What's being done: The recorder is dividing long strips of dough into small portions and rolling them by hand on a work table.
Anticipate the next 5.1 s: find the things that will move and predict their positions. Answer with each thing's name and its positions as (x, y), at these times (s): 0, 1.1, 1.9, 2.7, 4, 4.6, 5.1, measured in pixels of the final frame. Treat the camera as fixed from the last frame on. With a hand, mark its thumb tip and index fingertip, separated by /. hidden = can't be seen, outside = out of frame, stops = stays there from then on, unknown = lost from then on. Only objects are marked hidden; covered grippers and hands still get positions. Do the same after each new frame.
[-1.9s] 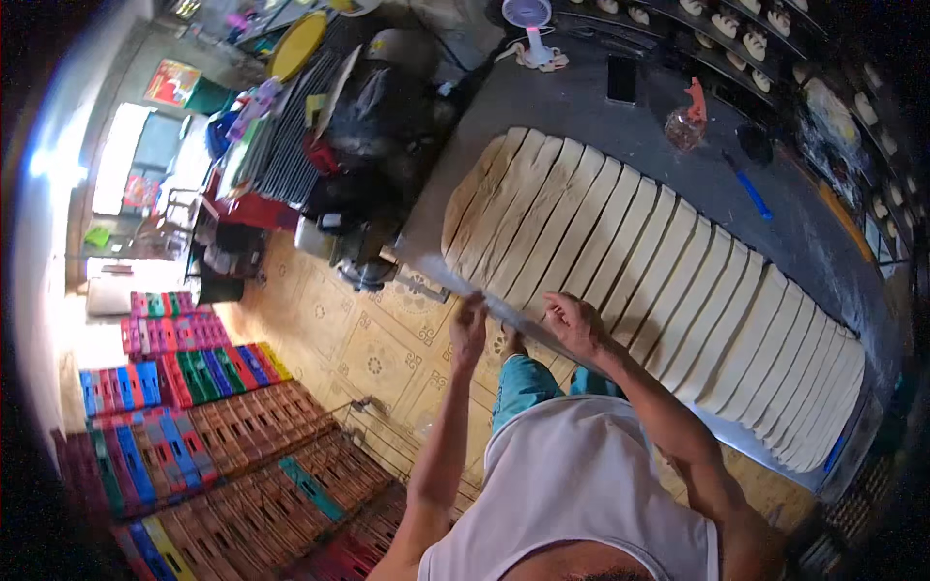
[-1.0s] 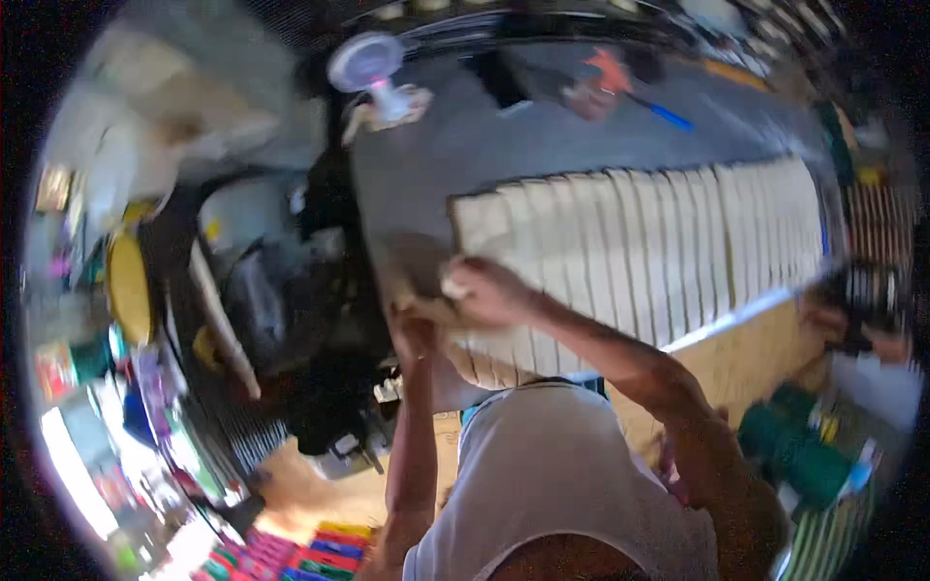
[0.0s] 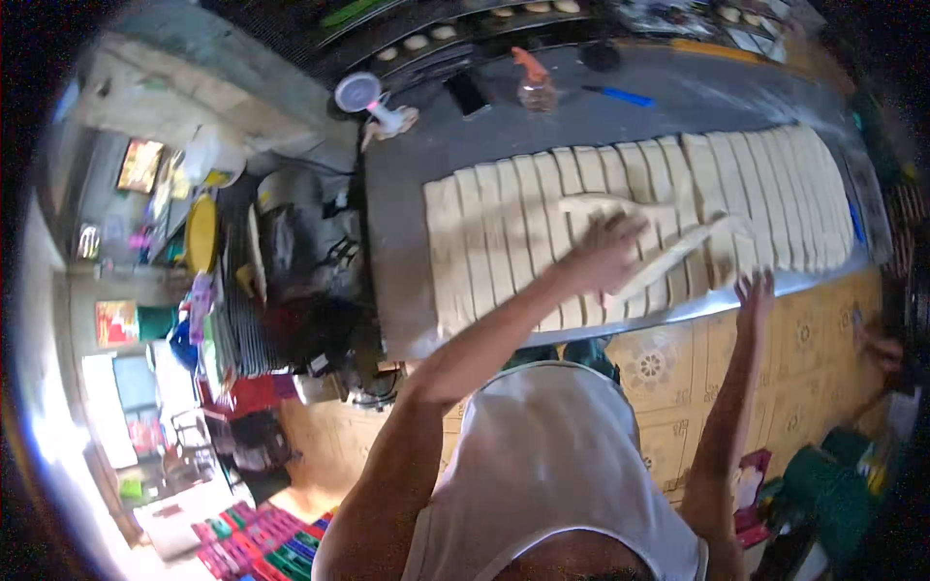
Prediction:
tapered dough strip: (676, 254) (626, 245) stops
long dough strip: (439, 254) (416, 322) (536, 232) (682, 232) stops
long dough strip: (456, 251) (456, 251) (456, 251) (450, 265) (516, 297) (535, 292) (542, 282)
left hand: (624, 258)/(633, 217) (356, 335)/(346, 323) (474, 241)/(462, 211) (439, 205)/(429, 206) (474, 311)/(475, 300) (460, 297)/(465, 311) (450, 285)/(454, 295)
right hand: (750, 269)/(757, 261) (444, 297)/(444, 273) (623, 241)/(620, 216) (502, 305)/(500, 291) (550, 282)/(541, 255) (464, 325)/(452, 296) (472, 320)/(478, 314)

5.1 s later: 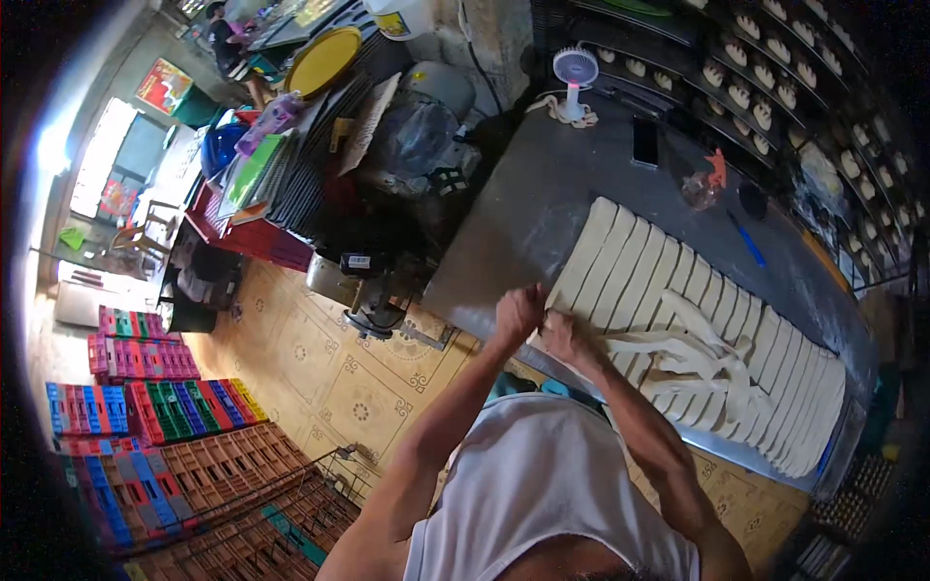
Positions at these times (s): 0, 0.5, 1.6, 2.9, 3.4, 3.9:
long dough strip: (618, 343) (625, 340) (632, 348) (638, 359) (647, 352) (655, 369)
small dough piece: hidden hidden hidden (531, 244) (535, 218) (535, 218)
left hand: (542, 285)/(534, 295) (553, 314)/(548, 312) (564, 305)/(556, 314) (555, 270)/(543, 252) (576, 304)/(567, 313) (579, 325)/(574, 310)
right hand: (540, 328)/(546, 326) (552, 334)/(554, 307) (558, 330)/(566, 313) (558, 315)/(566, 304) (571, 327)/(575, 318) (569, 331)/(576, 305)

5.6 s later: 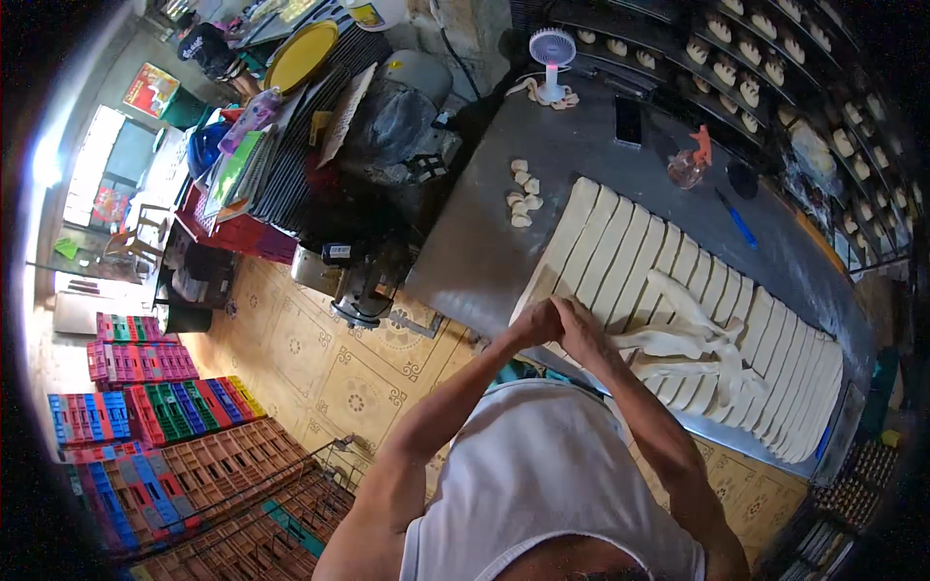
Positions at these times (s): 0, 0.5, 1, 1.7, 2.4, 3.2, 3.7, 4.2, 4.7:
long dough strip: (632, 340) (613, 336) (625, 334) (633, 337) (608, 320) (612, 324) (619, 326) (615, 324) (594, 309)
small dough piece: hidden hidden hidden hidden hidden hidden (521, 235) (554, 217) (554, 217)
left hand: (563, 318)/(563, 305) (532, 263)/(522, 260) (562, 300)/(554, 305) (563, 313)/(557, 318) (544, 306)/(539, 306) (547, 312)/(545, 306) (535, 273)/(526, 252) (557, 295)/(550, 297) (554, 297)/(552, 291)
right hand: (555, 319)/(564, 294) (529, 330)/(534, 321) (556, 326)/(562, 312) (558, 328)/(563, 310) (542, 325)/(547, 296) (548, 321)/(547, 297) (546, 294)/(552, 283) (553, 312)/(555, 300) (554, 306)/(554, 277)

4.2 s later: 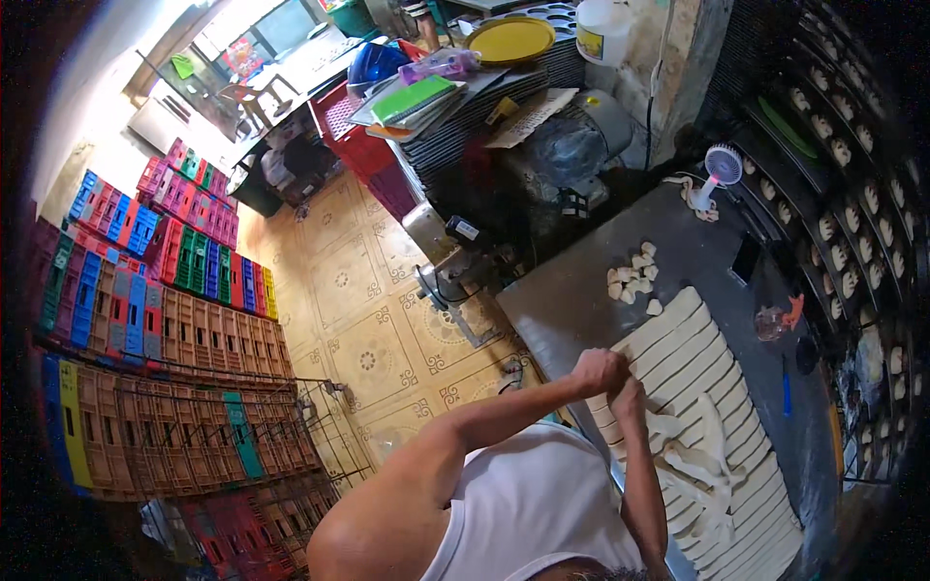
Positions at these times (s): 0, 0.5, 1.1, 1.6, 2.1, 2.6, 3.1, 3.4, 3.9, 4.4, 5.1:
long dough strip: (654, 421) (645, 400) (632, 390) (641, 412) (620, 355) (613, 384) (597, 373) (608, 375) (637, 353) (602, 383) (604, 387)
left hand: (622, 372)/(614, 371) (619, 373)/(619, 367) (623, 338)/(615, 329) (619, 369)/(607, 372) (605, 361)/(608, 343) (620, 360)/(604, 365) (603, 381)/(608, 365) (617, 363)/(605, 368) (616, 347)/(616, 326) (614, 365)/(600, 370) (610, 382)/(600, 382)
right hand: (610, 385)/(617, 376) (616, 380)/(629, 356) (608, 378)/(617, 366) (603, 386)/(613, 377) (608, 365)/(625, 348) (600, 384)/(607, 381) (602, 382)/(618, 356) (598, 384)/(614, 373) (614, 372)/(620, 365) (593, 392)/(603, 386) (599, 392)/(612, 376)

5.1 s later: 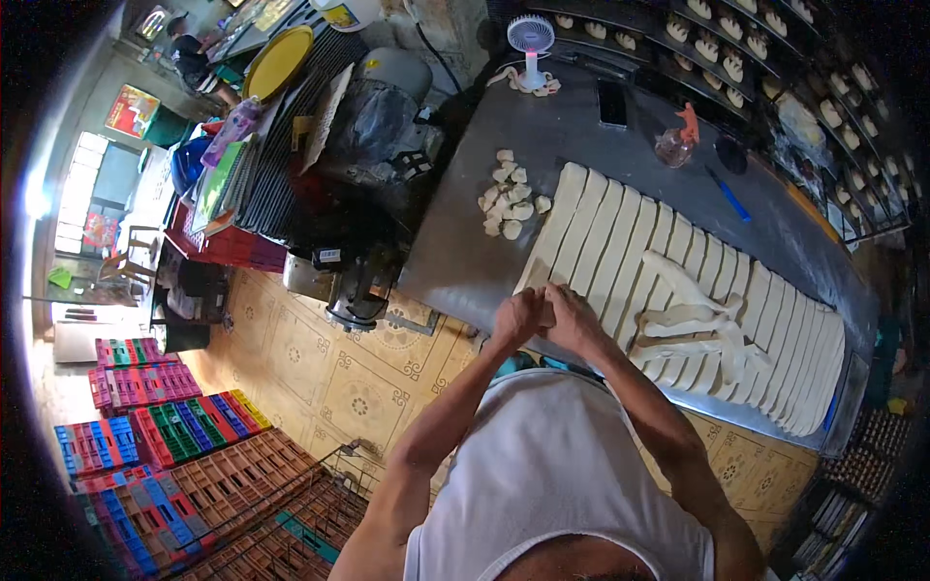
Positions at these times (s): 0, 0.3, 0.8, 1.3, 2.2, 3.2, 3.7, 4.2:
long dough strip: (545, 306) (536, 309) (541, 306) (517, 323) (520, 309) (555, 276) (555, 314) (558, 324)
left hand: (547, 299)/(541, 303) (533, 279)/(525, 290) (549, 311)/(545, 303) (526, 254)/(516, 252) (526, 246)/(515, 239) (537, 258)/(526, 237) (556, 288)/(546, 304) (563, 345)/(567, 331)
right hand: (542, 315)/(545, 292) (536, 320)/(540, 311) (542, 320)/(540, 288) (524, 328)/(523, 314) (524, 319)/(525, 298) (541, 305)/(547, 285) (558, 322)/(561, 313) (561, 341)/(572, 306)

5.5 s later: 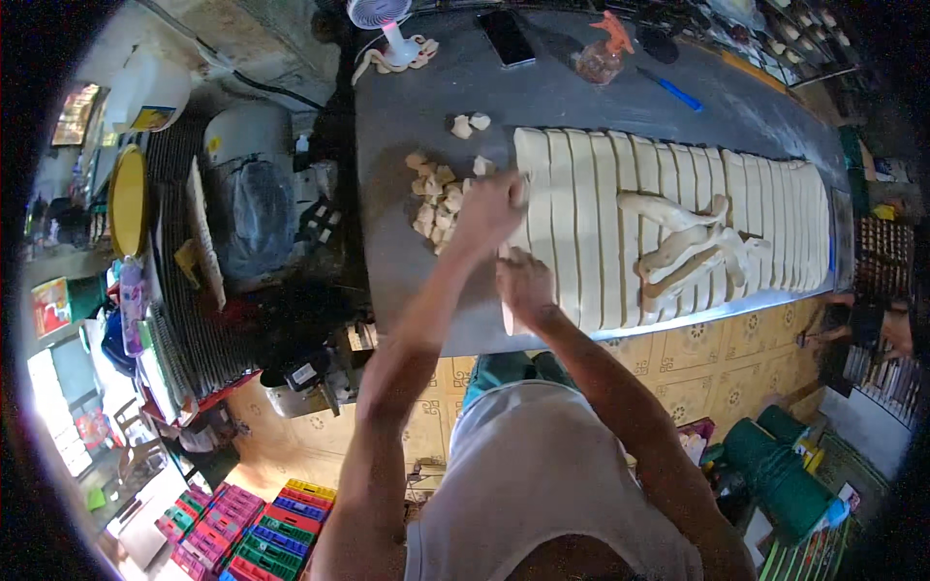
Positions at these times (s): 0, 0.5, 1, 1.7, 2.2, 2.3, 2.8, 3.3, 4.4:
long dough strip: (510, 254) (436, 318) (580, 294) (608, 294) (612, 275) (617, 273) (622, 267) (616, 268) (629, 279)
small dough piece: hidden hidden hidden (492, 339) (423, 322) stops
left hand: (520, 207)/(512, 191) (398, 350)/(381, 340) (508, 327)/(507, 330) (482, 305)/(478, 310) (521, 326)/(523, 333) (519, 314)/(520, 321) (522, 311)/(496, 296) (512, 308)/(517, 316) (487, 302)/(460, 296)
right hand: (501, 274)/(504, 269) (495, 330)/(491, 314) (623, 268)/(622, 234) (539, 364)/(541, 352) (544, 347)/(529, 332) (535, 335)/(531, 323) (528, 312)/(520, 290) (538, 332)/(544, 324) (532, 323)/(532, 308)

